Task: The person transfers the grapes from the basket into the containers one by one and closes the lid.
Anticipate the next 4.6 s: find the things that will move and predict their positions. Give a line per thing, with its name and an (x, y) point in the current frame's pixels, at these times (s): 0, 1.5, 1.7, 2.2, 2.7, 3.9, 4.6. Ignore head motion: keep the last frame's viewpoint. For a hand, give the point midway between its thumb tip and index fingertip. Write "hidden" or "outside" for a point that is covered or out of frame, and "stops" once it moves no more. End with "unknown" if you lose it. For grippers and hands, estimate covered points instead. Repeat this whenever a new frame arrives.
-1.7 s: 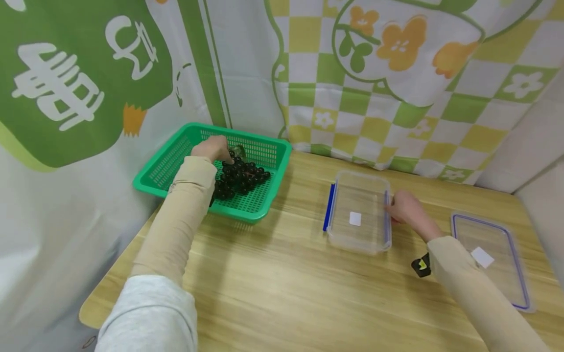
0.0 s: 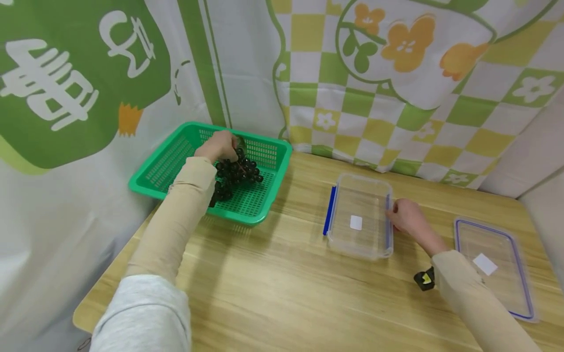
bunch of dark grapes: (240, 168) (297, 158) (317, 166) (363, 189) (370, 203) (364, 205) (363, 203)
left hand: (227, 155) (286, 145) (306, 151) (352, 174) (363, 188) (349, 198) (346, 199)

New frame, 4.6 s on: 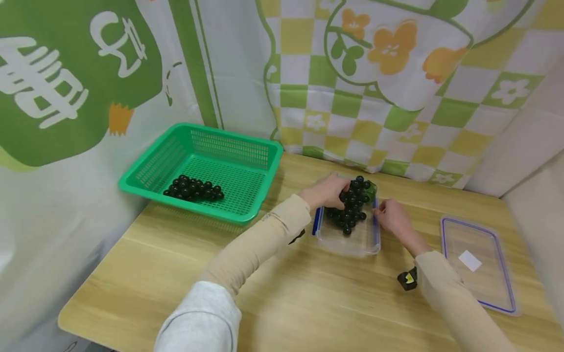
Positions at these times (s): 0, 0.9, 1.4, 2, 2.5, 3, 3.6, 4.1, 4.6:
bunch of dark grapes: (193, 190) (193, 190) (193, 190) (193, 190) (193, 190) (193, 190) (193, 190) (197, 180) (195, 173)
left hand: (334, 199) (243, 162) (199, 171) (186, 171) (187, 175) (191, 178) (193, 184) (193, 184) (191, 174)

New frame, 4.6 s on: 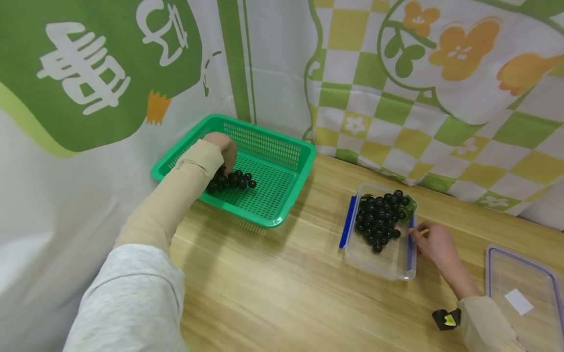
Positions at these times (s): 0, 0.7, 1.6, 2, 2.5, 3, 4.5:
bunch of dark grapes: (228, 180) (239, 175) (279, 176) (306, 187) (329, 196) (354, 214) (382, 245)
left hand: (221, 169) (233, 165) (269, 161) (294, 171) (319, 183) (352, 202) (387, 233)

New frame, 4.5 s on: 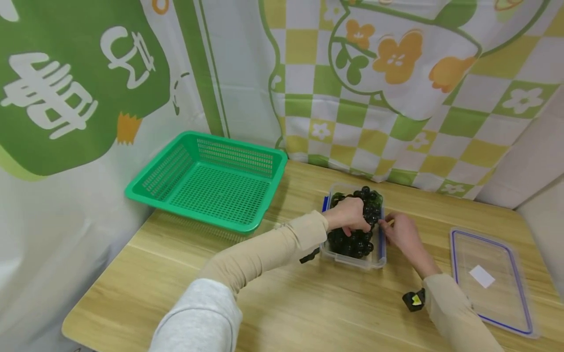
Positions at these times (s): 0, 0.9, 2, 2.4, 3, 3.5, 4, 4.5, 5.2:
clear lid with blue rim: (490, 279) (490, 279) (490, 279) (490, 279) (490, 279) (490, 279) (490, 278) (471, 261) (445, 237)
left hand: (355, 226) (349, 219) (320, 216) stops
right hand: (372, 221) (371, 221) (371, 219) (403, 224) (469, 247) (510, 276) (511, 285) unknown

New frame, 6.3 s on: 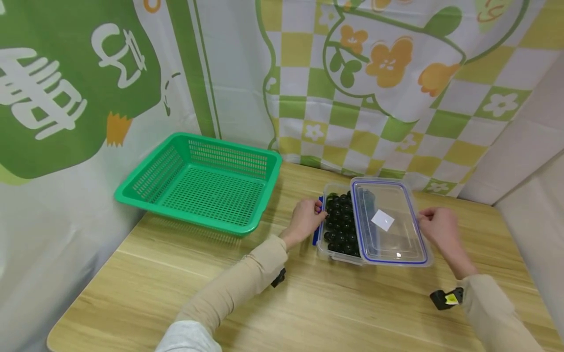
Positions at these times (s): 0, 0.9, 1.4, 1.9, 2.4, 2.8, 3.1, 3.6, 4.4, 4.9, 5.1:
clear lid with blue rim: (389, 222) (368, 217) (373, 206) (379, 191) (375, 182) (366, 190) (361, 195) (354, 209) (353, 217) stops
left hand: (317, 209) (326, 200) (325, 191) (326, 188) (325, 187) (323, 189) (321, 192) (319, 205) (318, 212) stops
right hand: (409, 215) (389, 208) (388, 204) (390, 200) (391, 198) (386, 202) (382, 205) (377, 213) (374, 221) (372, 222) (371, 216)

